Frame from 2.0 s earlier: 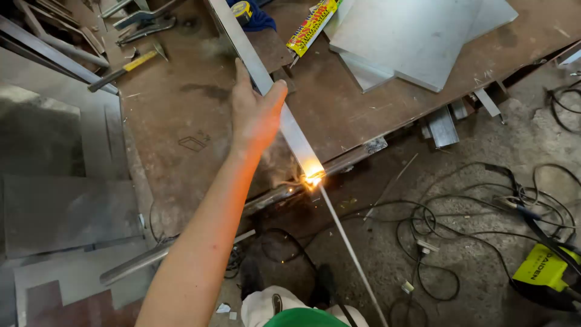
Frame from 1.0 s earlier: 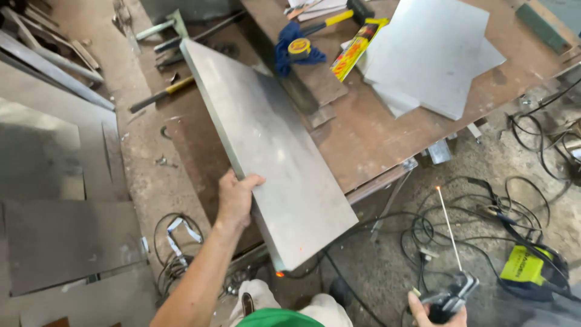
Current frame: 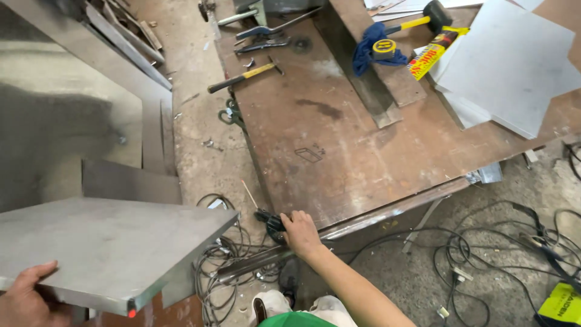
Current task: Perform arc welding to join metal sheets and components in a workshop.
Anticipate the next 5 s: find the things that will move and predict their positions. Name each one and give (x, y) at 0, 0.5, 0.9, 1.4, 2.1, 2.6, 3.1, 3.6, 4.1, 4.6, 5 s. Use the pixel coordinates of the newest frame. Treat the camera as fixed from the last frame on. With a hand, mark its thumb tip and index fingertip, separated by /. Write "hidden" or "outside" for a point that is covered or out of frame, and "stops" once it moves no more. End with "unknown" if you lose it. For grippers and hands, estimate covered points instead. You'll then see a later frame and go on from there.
rectangular steel panel with folded edges: (109, 250) (128, 185) (278, 111) (383, 171) (421, 169) (426, 163) (415, 158) (438, 189) stops
black welding electrode holder with rod: (274, 225) (270, 246) stops
steel hammer with yellow and black handle: (244, 76) (244, 76) (244, 76) (244, 76) (244, 76) (258, 89) (518, 104) outside outside outside outside
left hand: (14, 263)/(21, 261) (110, 222)/(89, 211) (310, 186)/(283, 161) (457, 243)/(418, 217) (241, 124)/(230, 113) (231, 127)/(222, 122) (352, 166)/(348, 149) (466, 179)/(459, 153) (479, 170)/(457, 153) stops
right hand: (282, 235)/(280, 214) (356, 221)/(362, 211) (362, 191)/(376, 165) (381, 191)/(385, 179) (419, 178)/(463, 174) (421, 175)/(462, 162) (441, 160)/(446, 138) (538, 217)/(560, 215) outside outside outside

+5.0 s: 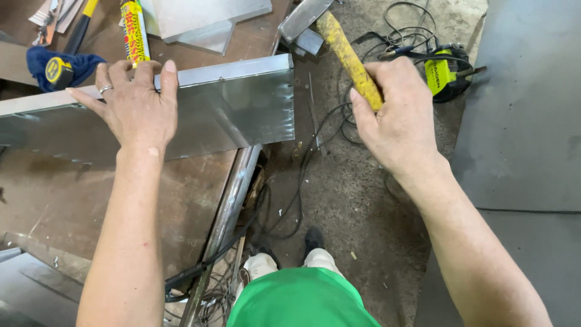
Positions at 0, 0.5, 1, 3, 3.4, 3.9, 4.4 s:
rectangular steel panel with folded edges: (180, 116) (179, 114) (182, 113) hidden (139, 138) (181, 148) (195, 133)
steel hammer with yellow and black handle: (360, 80) (343, 70) (342, 108) (335, 177) (410, 142) (199, 72) (198, 90)
right hand: (355, 92)/(362, 71) (343, 97)/(345, 66) (321, 123)/(333, 103) (335, 184)/(337, 186) (420, 88)/(417, 101) (208, 98)/(204, 51) (225, 136)/(222, 86)

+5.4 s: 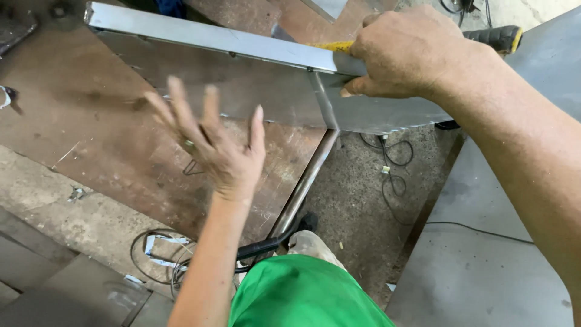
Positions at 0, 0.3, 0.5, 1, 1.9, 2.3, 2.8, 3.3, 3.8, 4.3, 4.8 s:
rectangular steel panel with folded edges: (313, 86) (299, 89) (317, 99) (332, 101) (335, 100) (319, 125) (301, 120) (272, 118) (277, 90) (295, 93) (295, 93)
black welding electrode holder with rod: (252, 250) (252, 250) (252, 250) (252, 250) (252, 250) (252, 250) (252, 250) (252, 250) (252, 250) (252, 250) (223, 223)
steel hammer with yellow and black handle: (390, 45) (386, 50) (372, 31) (368, 116) (364, 188) (331, 224) (324, 224) (300, 228) (279, 199) (284, 191) (162, 310)
left hand: (259, 109)/(214, 90) (294, 163)/(289, 167) (288, 153)/(297, 154) (259, 147)/(279, 142) (244, 51)/(250, 36) (231, 26)/(226, 23) (203, 13)/(198, 17) (263, 71)/(253, 70) (265, 80)/(260, 75) (281, 159)/(282, 169) (158, 281)/(152, 277)
right hand: (351, 97)/(363, 61) (351, 92)/(367, 59) (351, 86)/(383, 56) (424, 69)/(431, 57) (363, 162)/(355, 165) (330, 190)/(320, 193) (321, 188)/(312, 196) (300, 199)/(292, 214) (284, 171)/(280, 181) (281, 208)/(281, 200) (243, 222)/(238, 213)

